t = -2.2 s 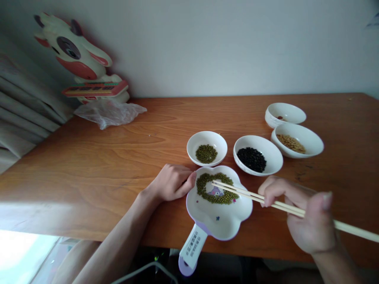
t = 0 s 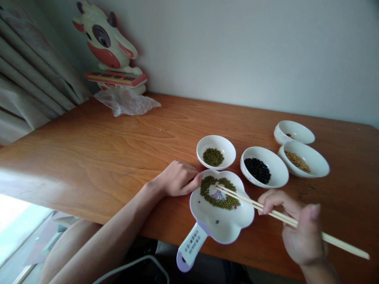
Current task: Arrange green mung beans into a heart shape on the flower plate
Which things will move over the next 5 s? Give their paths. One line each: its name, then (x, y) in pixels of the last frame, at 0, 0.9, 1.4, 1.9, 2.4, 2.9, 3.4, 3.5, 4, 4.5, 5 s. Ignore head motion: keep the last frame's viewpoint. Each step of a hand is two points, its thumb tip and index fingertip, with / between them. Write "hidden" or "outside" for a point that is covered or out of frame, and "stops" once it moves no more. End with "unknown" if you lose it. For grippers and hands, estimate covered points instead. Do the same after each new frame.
pair of wooden chopsticks: (284, 219) (292, 210) (285, 219) (289, 220) (291, 221) (298, 213) (304, 191) (305, 200) (301, 222) (298, 219) (304, 215)
right hand: (319, 210)/(267, 217) (367, 208)/(281, 213) (334, 216)/(271, 220) (333, 215)/(273, 222) (335, 214)/(275, 223) (377, 208)/(288, 213) outside/(290, 189) outside/(290, 200) (347, 215)/(281, 220) (331, 209)/(278, 220) (366, 209)/(287, 216)

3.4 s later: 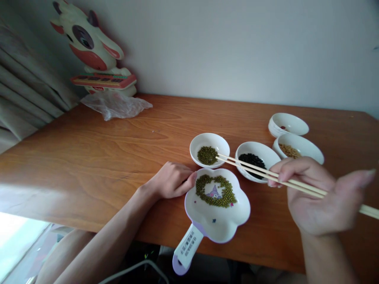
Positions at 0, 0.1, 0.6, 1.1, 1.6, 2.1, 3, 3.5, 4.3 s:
pair of wooden chopsticks: (296, 185) (298, 194) (296, 215) (293, 213) (299, 208) (297, 212) (294, 211) (293, 211) (302, 194)
right hand: (372, 169)/(283, 183) (375, 182)/(284, 194) (340, 206)/(277, 215) (324, 201)/(274, 215) (359, 199)/(282, 211) (344, 202)/(279, 214) (345, 203)/(277, 213) (339, 202)/(275, 213) (377, 182)/(279, 190)

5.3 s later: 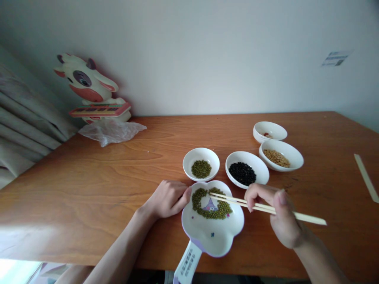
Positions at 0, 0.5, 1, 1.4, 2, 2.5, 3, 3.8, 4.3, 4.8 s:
pair of wooden chopsticks: (264, 207) (271, 205) (262, 204) (261, 205) (265, 191) (281, 221) (272, 221) (269, 219) (267, 219) (280, 217)
right hand: (283, 197)/(256, 214) (298, 189)/(260, 210) (278, 191)/(253, 209) (275, 192)/(251, 211) (309, 175)/(255, 191) (305, 204)/(267, 226) (297, 207)/(261, 228) (294, 207)/(258, 225) (284, 205)/(255, 226) (319, 208)/(267, 221)

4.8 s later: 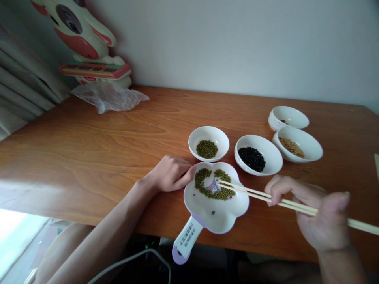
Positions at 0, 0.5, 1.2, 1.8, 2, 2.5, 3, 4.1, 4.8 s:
pair of wooden chopsticks: (296, 207) (296, 208) (296, 207) (294, 205) (294, 205) (293, 206) (308, 180) (287, 201) (295, 202)
right hand: (357, 203)/(276, 208) (344, 199)/(276, 209) (355, 203)/(279, 211) (346, 196)/(275, 207) (346, 198)/(275, 208) (340, 197)/(274, 207) outside/(284, 178) (311, 189)/(269, 204) (334, 193)/(275, 204)

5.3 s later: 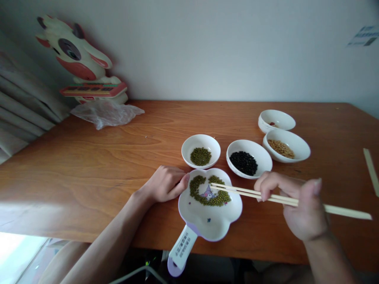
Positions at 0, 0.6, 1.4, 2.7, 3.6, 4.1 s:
pair of wooden chopsticks: (284, 200) (287, 188) (298, 171) (282, 224) (268, 224) (272, 223)
left hand: (189, 179)/(180, 188) (189, 179)/(180, 188) (187, 174)/(178, 187) (177, 172)/(166, 183) (184, 180)/(176, 188) (190, 173)/(180, 189)
right hand: (324, 185)/(269, 204) (348, 171)/(270, 187) (343, 128)/(269, 177) (329, 224)/(270, 230) (294, 211)/(273, 228) (302, 213)/(275, 227)

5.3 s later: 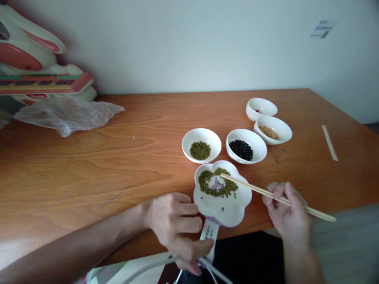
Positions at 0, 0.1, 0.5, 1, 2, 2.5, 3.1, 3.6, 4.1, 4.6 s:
white and purple flower-shaped plate with handle: (221, 194) (221, 194) (221, 194) (222, 195) (223, 198) stops
left hand: (198, 271)/(205, 243) (203, 274)/(213, 247) (197, 248)/(218, 230) (209, 255)/(202, 216) (187, 202)/(192, 188) (189, 208)/(205, 195) (185, 209)/(200, 196) (187, 209)/(202, 196) (193, 181)/(185, 189) (192, 185)/(183, 193)

